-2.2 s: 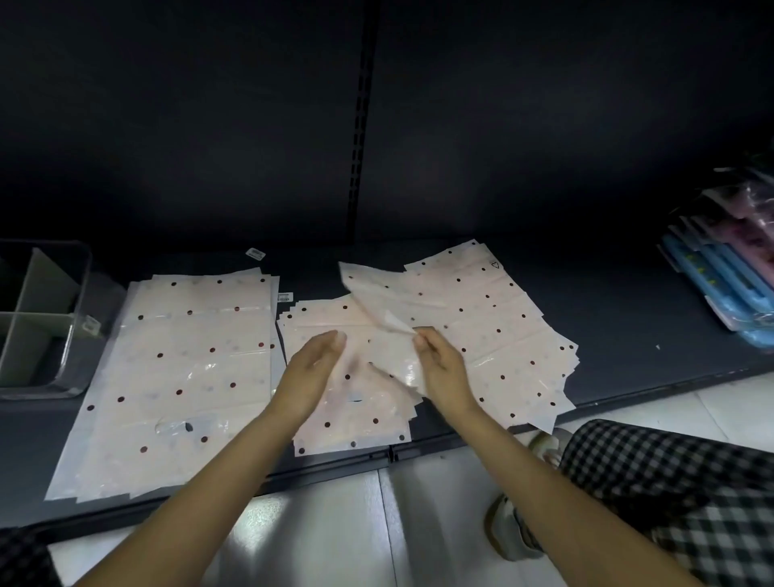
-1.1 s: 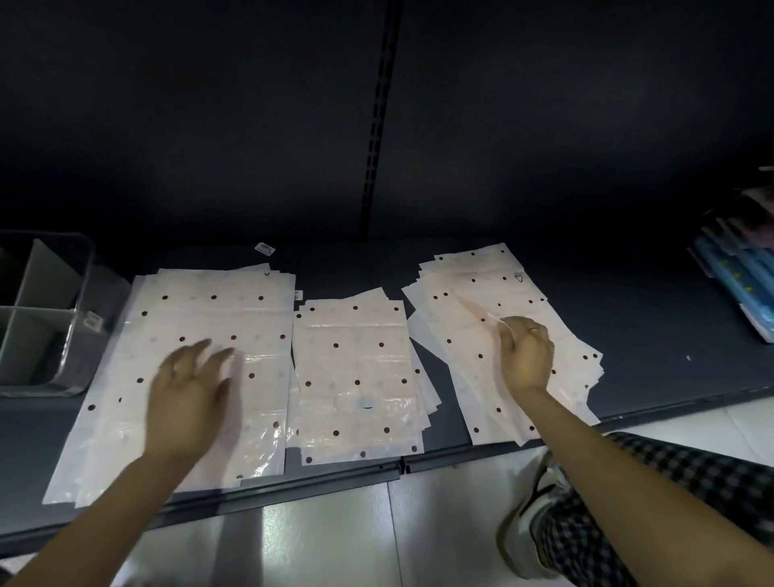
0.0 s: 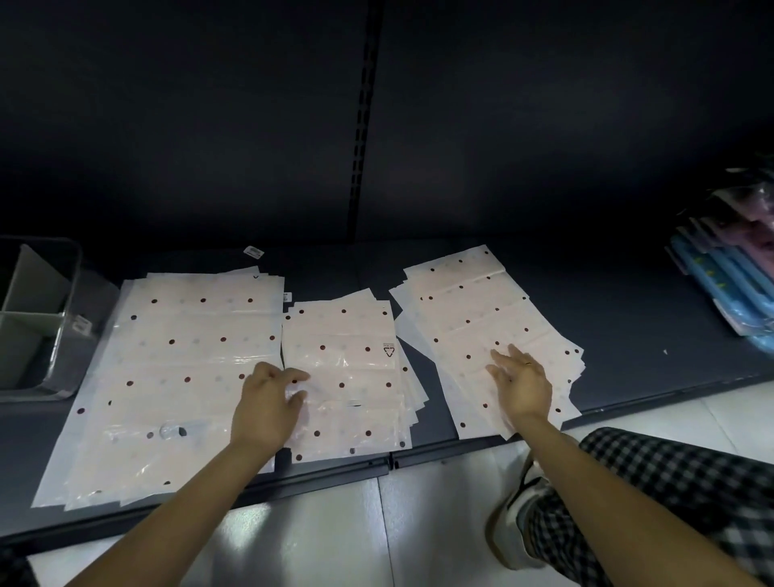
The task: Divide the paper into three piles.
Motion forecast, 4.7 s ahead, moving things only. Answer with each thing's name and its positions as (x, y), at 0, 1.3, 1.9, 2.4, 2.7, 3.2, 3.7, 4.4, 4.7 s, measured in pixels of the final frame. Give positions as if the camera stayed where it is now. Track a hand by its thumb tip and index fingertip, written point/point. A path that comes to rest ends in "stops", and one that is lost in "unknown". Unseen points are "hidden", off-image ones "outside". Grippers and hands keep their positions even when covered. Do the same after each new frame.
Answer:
pink polka-dot bag: (484, 329) (203, 377) (187, 374) hidden hidden hidden hidden hidden hidden
pink polka-dot bag: hidden (487, 342) (317, 342) (197, 378) stops
small pink polka-dot bag: hidden hidden (494, 347) (494, 347) (462, 339) (343, 380) (348, 375) stops
pink polka-dot bag: hidden hidden hidden hidden hidden (485, 335) (484, 335) (405, 312) (309, 357)
left hand: (299, 387)/(306, 372) (164, 379)/(108, 335) (302, 349)/(300, 328) (150, 371)/(100, 346) (283, 352)/(281, 332) (316, 384)/(287, 321) (358, 366)/(361, 355) (384, 351)/(383, 341) (271, 343)/(257, 330)
right hand: (493, 365)/(494, 353) (485, 373)/(484, 363) (328, 375)/(321, 367) (499, 370)/(506, 361) (451, 344)/(446, 347) (451, 370)/(471, 343) (463, 351)/(472, 351) (406, 343)/(401, 348) (425, 350)/(426, 330)

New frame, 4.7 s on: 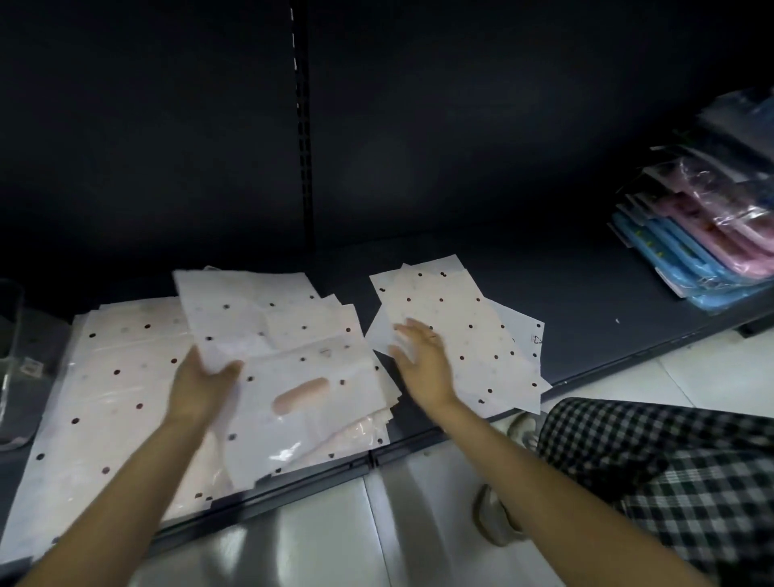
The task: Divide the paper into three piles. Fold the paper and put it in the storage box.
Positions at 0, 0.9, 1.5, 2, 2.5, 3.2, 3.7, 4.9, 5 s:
pink polka-dot bag: (278, 369) (168, 394) hidden hidden hidden hidden hidden hidden hidden
pink polka-dot bag: (457, 333) (449, 330) (262, 389) (189, 398) (189, 398) hidden hidden hidden hidden
pink polka-dot bag: hidden hidden (456, 335) (453, 343) (251, 379) outside stops
pink polka-dot bag: hidden hidden hidden hidden (453, 333) (256, 357) (185, 411) (177, 439) (185, 400)
left hand: (237, 360)/(222, 349) (261, 425)/(259, 394) (209, 380)/(170, 341) (234, 379)/(217, 344) (219, 365)/(196, 348) (139, 444)/(117, 419) (13, 466)/outside outside outside
right hand: (392, 347)/(392, 328) (450, 345)/(449, 351) (388, 347)/(404, 316) (436, 346)/(437, 339) (407, 360)/(429, 330) (205, 368)/(214, 370) (218, 445)/(231, 403) (224, 394)/(222, 404) (226, 356)/(222, 366)

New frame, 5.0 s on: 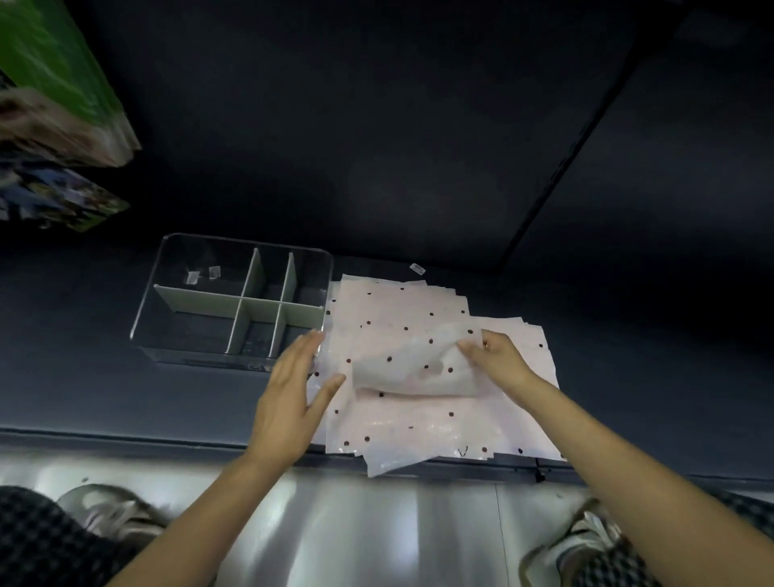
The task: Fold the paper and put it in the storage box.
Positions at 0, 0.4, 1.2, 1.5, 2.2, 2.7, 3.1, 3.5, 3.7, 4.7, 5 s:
pink polka-dot bag: (417, 363) (417, 361) (417, 385) (413, 380) (399, 395) (409, 380) (410, 380) (391, 377) (395, 383) (415, 385) (416, 370)
left hand: (340, 372)/(322, 329) (404, 414)/(399, 361) (390, 418)/(392, 371) (390, 399)/(393, 375) (360, 402)/(363, 407) (372, 391)/(355, 354) (389, 409)/(372, 361) (390, 410)/(374, 361) (389, 412)/(374, 363) (405, 387)/(406, 380) (408, 349)/(419, 357)
right hand: (457, 340)/(454, 346) (455, 336)/(453, 344) (451, 412)/(460, 380) (455, 427)/(443, 402) (444, 407)/(439, 395) (451, 377)/(473, 380) (449, 377)/(470, 379) (394, 370)/(397, 342) (375, 387)/(385, 352) (437, 373)/(431, 369) (439, 349)/(434, 343)

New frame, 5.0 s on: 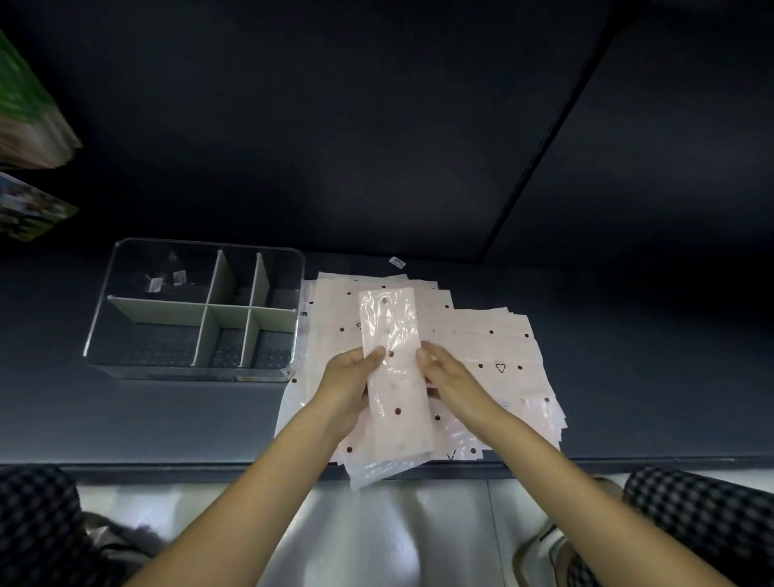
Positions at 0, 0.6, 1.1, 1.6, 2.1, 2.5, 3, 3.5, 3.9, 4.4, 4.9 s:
pink polka-dot bag: (395, 370) (398, 379) (386, 408) (378, 405) (364, 391) (305, 365) (198, 276) (149, 284) (118, 287) (130, 294) (130, 294)
left hand: (385, 349)/(397, 356) (372, 378)/(369, 376) (351, 383)/(359, 377) (354, 364)/(356, 382) (355, 338)/(358, 349) (282, 350)/(281, 357) (165, 356)/(169, 363) (135, 327)/(120, 303) (119, 330)/(101, 308) (140, 341)/(128, 322) (370, 498)/(375, 426)
right hand: (417, 347)/(414, 340) (410, 374)/(403, 382) (399, 383)/(392, 378) (404, 377)/(393, 381) (378, 373)/(394, 398) (324, 356)/(317, 364) (207, 276)/(203, 272) (148, 276)/(156, 274) (98, 282)/(115, 313) (255, 307)/(246, 296) (428, 501)/(411, 445)

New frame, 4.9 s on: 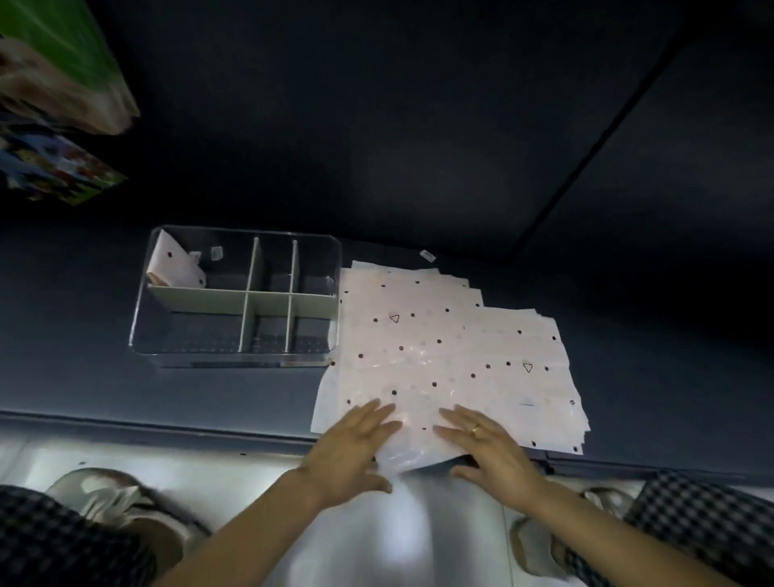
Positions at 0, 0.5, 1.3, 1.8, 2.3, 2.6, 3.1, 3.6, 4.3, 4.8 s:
pink polka-dot bag: (405, 369) (414, 373) (416, 363) (408, 364) (420, 386) (418, 384) (408, 401) (417, 385) (424, 387) (416, 375)
left hand: (396, 479)/(402, 411) (401, 406)/(408, 411) (415, 405)/(414, 370) (419, 452)/(398, 407) (408, 463)/(405, 399) (406, 434)/(401, 398) (373, 419)/(376, 396) (364, 378)/(354, 392) (423, 409)/(400, 356) (420, 408)/(400, 356)
right hand: (449, 487)/(435, 433) (447, 456)/(441, 419) (446, 325)/(448, 324) (454, 310)/(460, 296) (463, 438)/(463, 385) (465, 422)/(464, 403) (467, 404)/(462, 408) (471, 377)/(493, 390) (470, 374)/(482, 385) (427, 393)/(441, 355)

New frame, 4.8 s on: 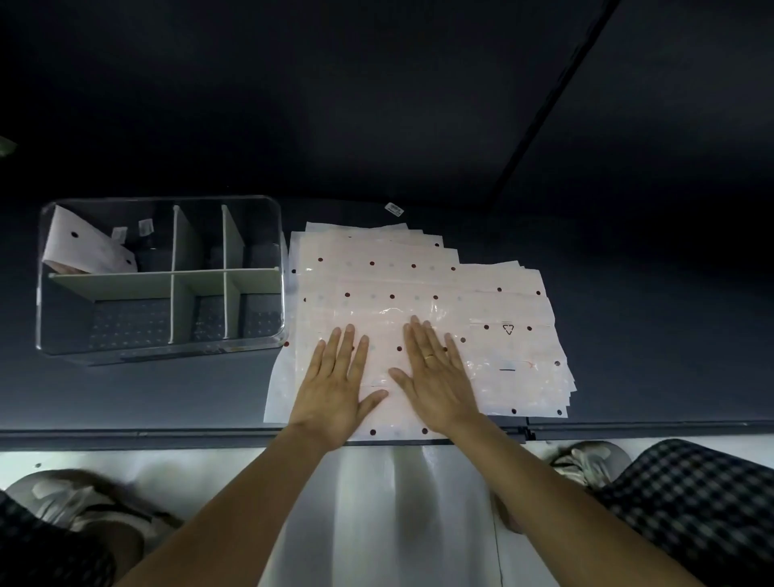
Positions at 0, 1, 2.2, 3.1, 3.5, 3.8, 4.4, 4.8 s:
pink polka-dot bag: (387, 345) (386, 331) (402, 343) (355, 370) (262, 276) (135, 207) (73, 236) (90, 240)
pink polka-dot bag: (83, 246) (83, 246) (83, 246) (83, 246) (83, 246) (74, 239) (53, 240) (50, 228)
left hand: (383, 387)/(361, 331) (370, 326)/(389, 335) (354, 336)/(355, 331) (354, 309)/(361, 325) (215, 259)/(229, 268) (78, 258)/(62, 238) (63, 263)/(40, 233) (78, 257)/(73, 241)
right hand: (394, 368)/(409, 324) (436, 283)/(436, 266) (426, 335)/(420, 327) (359, 346)/(355, 367) (265, 280)/(258, 277) (135, 207)/(141, 208) (51, 230)/(77, 273) (200, 269)/(188, 256)

